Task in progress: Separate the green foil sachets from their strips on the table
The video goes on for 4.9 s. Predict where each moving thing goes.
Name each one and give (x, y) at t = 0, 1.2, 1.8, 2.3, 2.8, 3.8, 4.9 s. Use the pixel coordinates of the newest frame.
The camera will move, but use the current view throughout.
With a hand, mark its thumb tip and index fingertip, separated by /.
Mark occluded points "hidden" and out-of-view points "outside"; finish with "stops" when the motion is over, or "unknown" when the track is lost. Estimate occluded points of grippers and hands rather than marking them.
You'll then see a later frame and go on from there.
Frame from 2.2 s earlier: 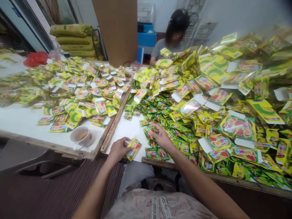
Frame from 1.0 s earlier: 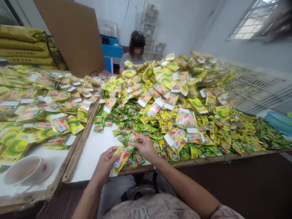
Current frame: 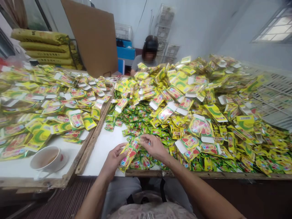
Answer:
yellow printed carton: (128, 156) (121, 160) (121, 163) (122, 161) (121, 165) hidden hidden
yellow printed carton: hidden hidden hidden hidden hidden (144, 141) (119, 158)
left hand: (129, 151)/(129, 143) (124, 155)/(124, 146) (124, 157)/(125, 148) (125, 155)/(126, 148) (125, 157)/(126, 151) unknown
right hand: (141, 141)/(140, 139) (132, 141)/(130, 143) (130, 150)/(130, 147) (129, 147)/(133, 150) (128, 151)/(129, 153) (142, 147)/(145, 136) (141, 131)/(137, 130)

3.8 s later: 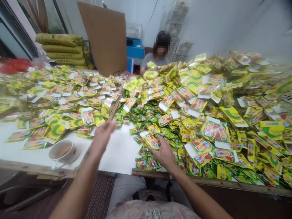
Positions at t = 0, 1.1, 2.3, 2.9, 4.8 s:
yellow printed carton: (151, 141) (126, 156) (125, 160) (123, 157) (86, 90)
right hand: (149, 147)/(153, 136) (148, 130)/(144, 130) (137, 141)/(135, 136) (136, 138)/(140, 143) (162, 127)/(155, 117)

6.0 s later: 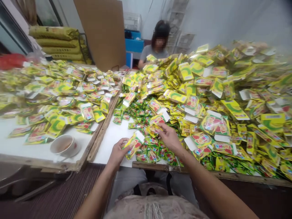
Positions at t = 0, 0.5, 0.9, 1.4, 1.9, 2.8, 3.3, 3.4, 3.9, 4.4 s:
yellow printed carton: (133, 145) (129, 149) (127, 153) (123, 149) (121, 150) (117, 150) (120, 153) (120, 152) (122, 152) (124, 153)
yellow foil sachet: (154, 130) (141, 136) (141, 145) (134, 136) (128, 140) hidden hidden hidden hidden hidden
green foil sachet: hidden hidden hidden hidden (132, 125) (127, 137) (131, 143) (130, 142) (130, 139) (130, 142)
left hand: (134, 144)/(131, 141) (129, 147)/(128, 142) (128, 150)/(127, 146) (124, 147)/(123, 144) (121, 148)/(120, 145) (118, 147)/(116, 143) (122, 150)/(122, 145) (121, 149)/(122, 145) (124, 149)/(124, 143) (127, 147)/(126, 142)
right hand: (157, 129)/(156, 126) (143, 133)/(143, 132) (142, 139)/(137, 141) (138, 134)/(133, 134) (129, 130)/(128, 125) (130, 133)/(125, 134) (131, 143)/(126, 137) (129, 143)/(126, 134) (129, 140)/(132, 132) (132, 141)/(130, 134)

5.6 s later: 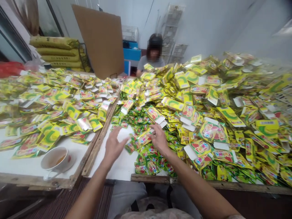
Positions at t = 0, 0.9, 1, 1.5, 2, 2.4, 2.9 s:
yellow printed carton: (146, 136) (108, 168) (116, 160) (118, 161) (114, 165) (115, 165) (114, 168)
yellow foil sachet: hidden hidden hidden (144, 140) (133, 144) (124, 147) (126, 151)
left hand: (128, 136)/(122, 125) (112, 160)/(108, 158) (117, 157)/(115, 155) (121, 155)/(118, 152) (116, 159)/(114, 154) (116, 158)/(116, 153) (117, 160)/(117, 155)
right hand: (149, 134)/(148, 127) (173, 129)/(171, 128) (172, 127)/(170, 127) (148, 136)/(146, 135) (139, 141)/(137, 143) (127, 145)/(128, 147) (128, 147)/(133, 150)

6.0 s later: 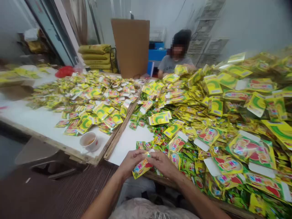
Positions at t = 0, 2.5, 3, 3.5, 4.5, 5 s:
yellow printed carton: (160, 118) (160, 118) (164, 117) (147, 129) (140, 140) (136, 146)
left hand: (147, 156)/(149, 152) (107, 99)/(100, 89) (161, 123)/(162, 112) (145, 138)/(143, 121) unknown

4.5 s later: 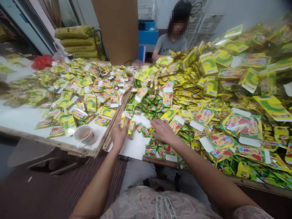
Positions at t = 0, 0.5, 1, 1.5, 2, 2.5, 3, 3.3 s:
yellow printed carton: (138, 129) (135, 135) (134, 145) (128, 139) (133, 144) (135, 143) (137, 142) (134, 137)
yellow foil sachet: hidden (147, 119) (140, 132) hidden hidden hidden hidden hidden
green foil sachet: hidden hidden hidden (142, 121) (139, 132) (140, 129) hidden hidden
right hand: (154, 131)/(150, 125) (150, 118)/(150, 116) (143, 127)/(144, 129) (142, 121)/(144, 123) (140, 132)/(150, 132) (141, 134)/(139, 135) (139, 140)/(140, 139) (140, 133)/(140, 128)

